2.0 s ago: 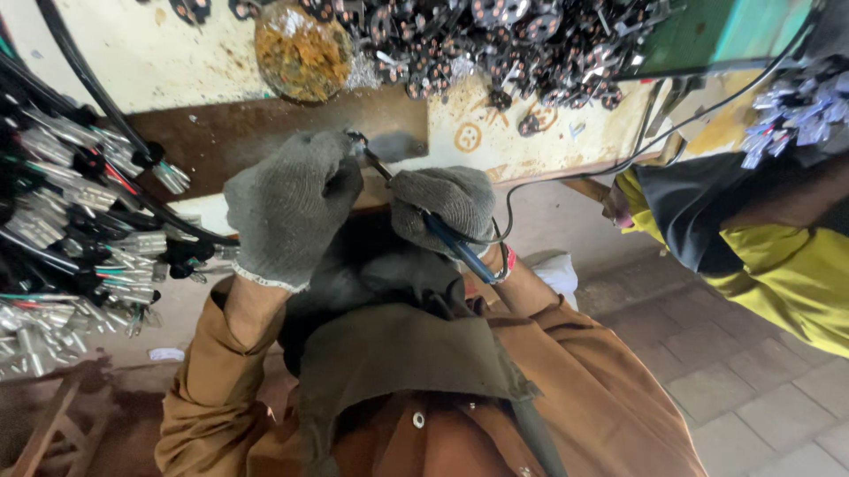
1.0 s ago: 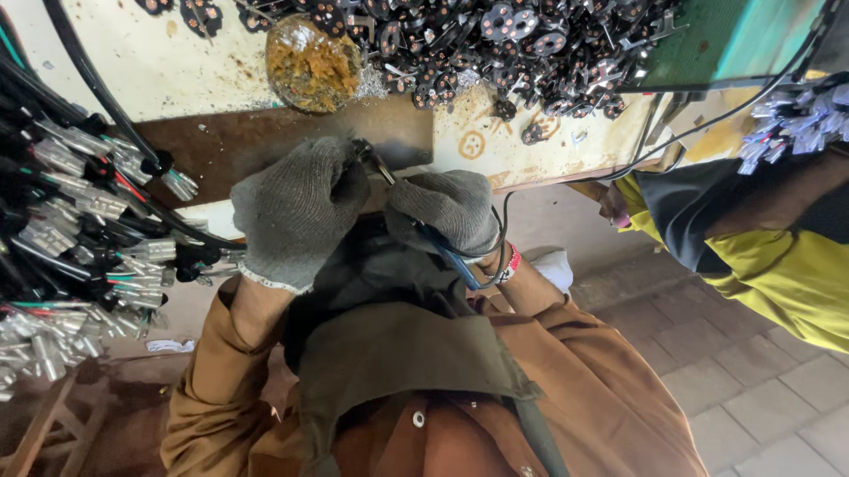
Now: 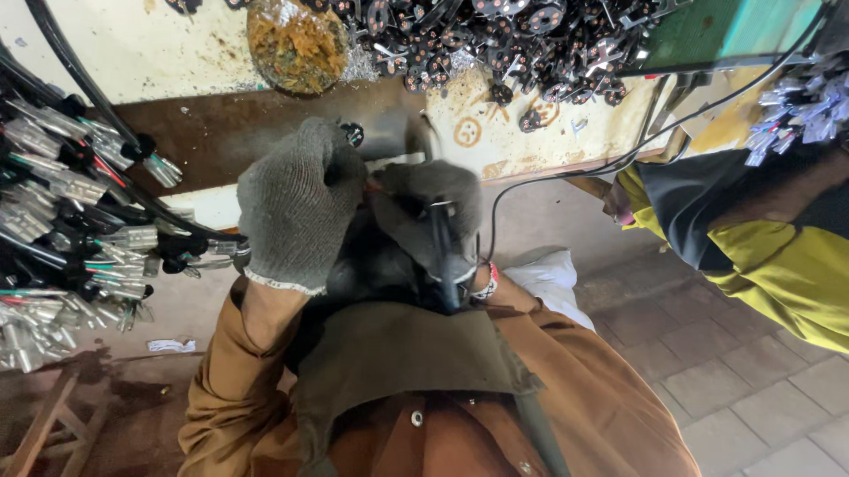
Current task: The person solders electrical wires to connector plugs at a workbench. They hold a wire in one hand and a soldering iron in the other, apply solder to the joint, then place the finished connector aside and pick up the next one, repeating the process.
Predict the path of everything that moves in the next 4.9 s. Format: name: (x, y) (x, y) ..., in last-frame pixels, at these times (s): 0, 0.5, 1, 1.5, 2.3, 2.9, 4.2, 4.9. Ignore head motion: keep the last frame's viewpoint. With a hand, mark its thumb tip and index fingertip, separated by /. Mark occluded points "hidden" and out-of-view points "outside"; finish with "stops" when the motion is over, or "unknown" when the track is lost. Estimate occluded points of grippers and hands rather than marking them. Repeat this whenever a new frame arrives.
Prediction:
blue-handled soldering iron: (439, 219) (439, 198) (443, 187) (453, 194) (476, 181) (437, 206) (427, 176) (437, 215)
black cable with round connector attached: (350, 135) (351, 140) (342, 145) (330, 136) (162, 20) (328, 143) (364, 132) (364, 139)
left hand: (356, 158)/(338, 155) (362, 168)/(331, 156) (346, 194)/(351, 176) (340, 192)/(341, 171) (220, 89)/(222, 76) (327, 173)/(321, 156) (357, 155)/(347, 145) (358, 151)/(345, 146)
right hand: (378, 197)/(391, 186) (377, 187)/(409, 161) (372, 195)/(386, 163) (394, 180)/(389, 163) (414, 164)/(422, 135) (387, 167)/(415, 156) (370, 156)/(395, 123) (407, 199)/(414, 183)

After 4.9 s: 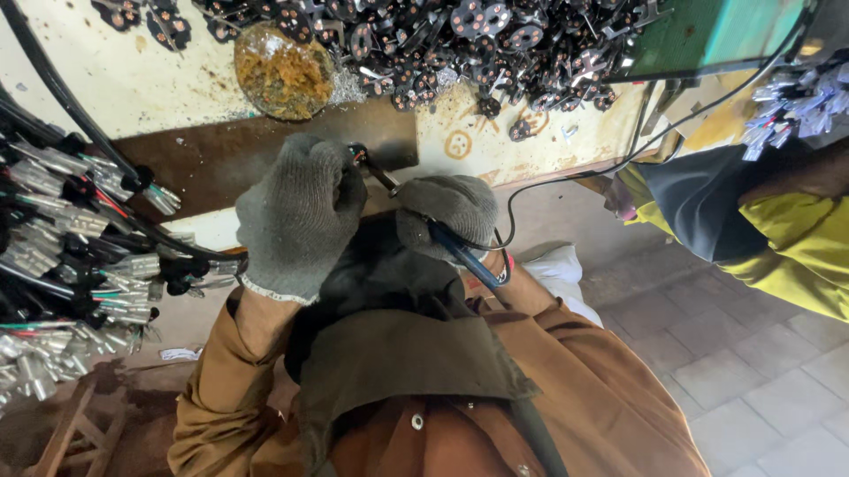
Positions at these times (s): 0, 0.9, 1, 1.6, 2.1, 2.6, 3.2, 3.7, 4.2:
blue-handled soldering iron: (432, 225) (430, 220) (436, 220) (441, 210) (435, 220) (430, 223) (437, 226) (469, 202) (485, 183)
black cable with round connector attached: (357, 155) (356, 149) (357, 150) (358, 147) (361, 154) (361, 155) (358, 153) (356, 147) (314, 160)
left hand: (352, 166)/(339, 163) (353, 164)/(341, 165) (353, 165)/(341, 166) (352, 153)/(345, 156) (360, 171)/(344, 164) (361, 171)/(343, 165) (361, 170)/(342, 165) (350, 158)/(343, 159) (309, 170)/(301, 178)
right hand: (403, 210)/(409, 195) (399, 202)/(406, 186) (399, 204)/(407, 193) (411, 190)/(414, 177) (396, 206)/(400, 187) (397, 212)/(405, 190) (404, 210)/(408, 191) (443, 193)/(436, 180) (445, 135)/(468, 135)

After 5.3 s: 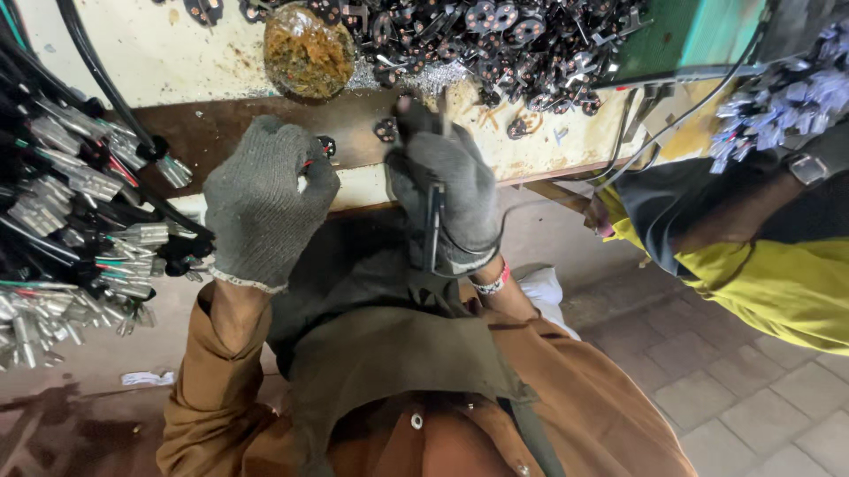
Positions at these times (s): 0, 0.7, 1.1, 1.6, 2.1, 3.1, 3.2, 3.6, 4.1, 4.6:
blue-handled soldering iron: (436, 189) (443, 202) (469, 236) (430, 199) (441, 196) (480, 203) (413, 219) (436, 199) (440, 213) (424, 221)
black cable with round connector attached: (324, 147) (333, 155) (362, 166) hidden hidden hidden hidden hidden hidden hidden
black cable with red and green wires: hidden hidden hidden hidden (347, 208) (363, 215) (351, 240) (348, 205) (355, 212) (336, 207)
round black connector disc: (386, 130) (374, 117) stops
left hand: (316, 153)/(307, 163) (329, 165)/(322, 165) (358, 183)/(350, 178) (368, 192)/(354, 168) (315, 234)/(310, 205) (335, 270)/(342, 209) (337, 251)/(331, 214) (339, 213)/(337, 200) (346, 218)/(338, 206) (332, 217)/(333, 205)
right hand: (379, 163)/(415, 140) (394, 188)/(397, 171) (427, 218)/(426, 223) (387, 184)/(389, 161) (411, 164)/(437, 141) (400, 177)/(384, 165) (367, 207)/(372, 177) (383, 200)/(402, 177) (363, 219)/(373, 194) (363, 210)/(381, 191)

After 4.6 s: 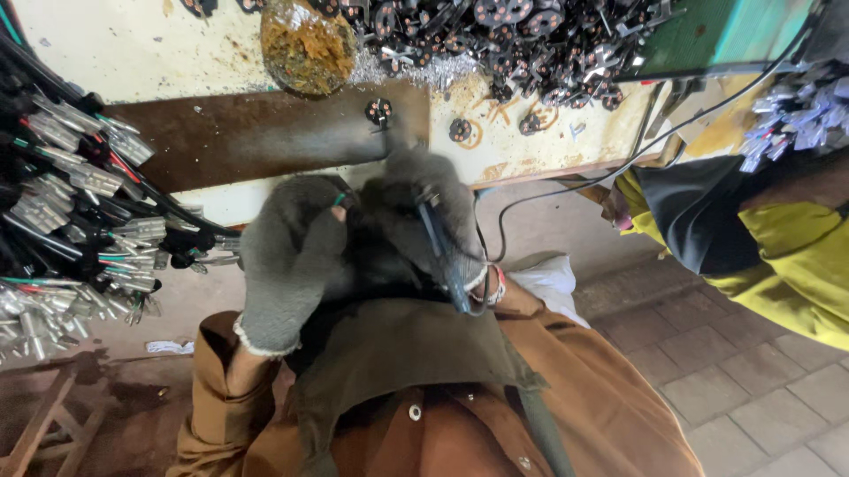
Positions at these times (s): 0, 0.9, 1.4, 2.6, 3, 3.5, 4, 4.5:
blue-handled soldering iron: (430, 219) (454, 200) (470, 188) (445, 218) (438, 211) stops
black cable with red and green wires: (340, 201) (374, 209) (338, 170) (352, 143) (352, 143) (360, 144) (356, 141) (355, 135)
round black connector disc: (378, 111) (378, 111) (378, 111) (360, 131) stops
left hand: (336, 212)/(337, 199) (370, 218)/(362, 213) (330, 168)/(321, 167) (345, 148)/(342, 142) (346, 149)/(341, 142) (366, 153)/(350, 148) (367, 156)/(357, 146) (365, 152)/(347, 152)
right hand: (367, 206)/(386, 187) (385, 203)/(396, 194) (396, 173)/(409, 159) (419, 191)/(420, 177) (407, 196)/(412, 175) (402, 197)/(411, 177) (404, 195)/(406, 171) (404, 188)/(411, 170)

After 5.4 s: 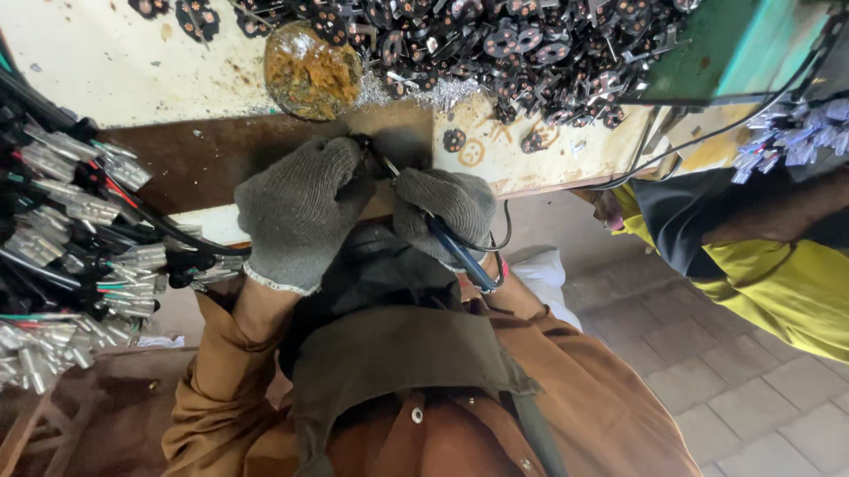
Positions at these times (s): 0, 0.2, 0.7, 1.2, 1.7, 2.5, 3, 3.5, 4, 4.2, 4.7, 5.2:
blue-handled soldering iron: (432, 223) (431, 223) (487, 245) (435, 194) (412, 258) (450, 220) (462, 197) (458, 207) (469, 202) (469, 204) (421, 205) (422, 206)
black cable with red and green wires: (356, 151) (354, 156) (347, 168) (353, 169) (358, 170) (369, 203) (368, 196) (371, 191) (274, 65) (268, 86) (365, 185) (374, 189)
round black connector disc: (361, 144) (358, 149) (353, 161) (358, 162) (363, 163) (371, 174) (366, 166) (369, 167) (226, 27) (235, 56) (365, 169) (366, 160)
left hand: (366, 170)/(358, 155) (362, 174)/(354, 164) (349, 178)/(344, 183) (368, 189)/(351, 186) (359, 176)/(342, 174) (365, 212)/(369, 197) (363, 203)/(360, 196) (361, 192)/(354, 183) (269, 95)/(262, 88) (279, 110)/(268, 100) (351, 207)/(355, 181) (357, 192)/(358, 179)
right hand: (395, 205)/(405, 182) (402, 202)/(408, 188) (447, 209)/(445, 193) (410, 175)/(427, 156) (384, 215)/(382, 205) (379, 207)/(388, 193) (381, 195)/(396, 182) (390, 193)/(399, 182) (411, 179)/(416, 155) (409, 177)/(413, 153) (375, 192)/(396, 159) (369, 193)/(401, 158)

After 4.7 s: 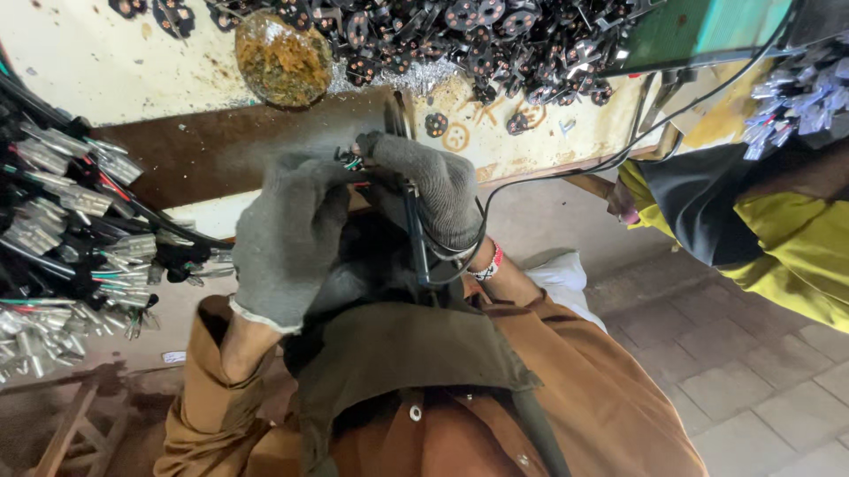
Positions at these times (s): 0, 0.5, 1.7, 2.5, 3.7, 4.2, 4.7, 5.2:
blue-handled soldering iron: (410, 193) (410, 194) (432, 217) (426, 220) (421, 227) (531, 259) (437, 181) (397, 216)
black cable with red and green wires: (354, 178) (361, 179) (352, 153) (352, 156) (349, 156) (305, 159) (320, 157) (318, 156)
round black connector disc: (350, 159) (349, 150) (356, 148) (356, 149) (354, 150) (310, 153) (325, 151) (321, 150)
left hand: (342, 200)/(344, 174) (345, 183)/(345, 169) (350, 164)/(336, 160) (353, 168)/(336, 166) (357, 174)/(341, 168) (318, 164)/(312, 168) (328, 165)/(310, 169) (315, 153)/(306, 168)
right hand: (366, 184)/(379, 147) (360, 186)/(384, 146) (401, 194)/(402, 186) (391, 210)/(396, 187) (397, 220)/(394, 212) (471, 191)/(465, 188) (375, 128)/(393, 112) (380, 179)/(371, 163)

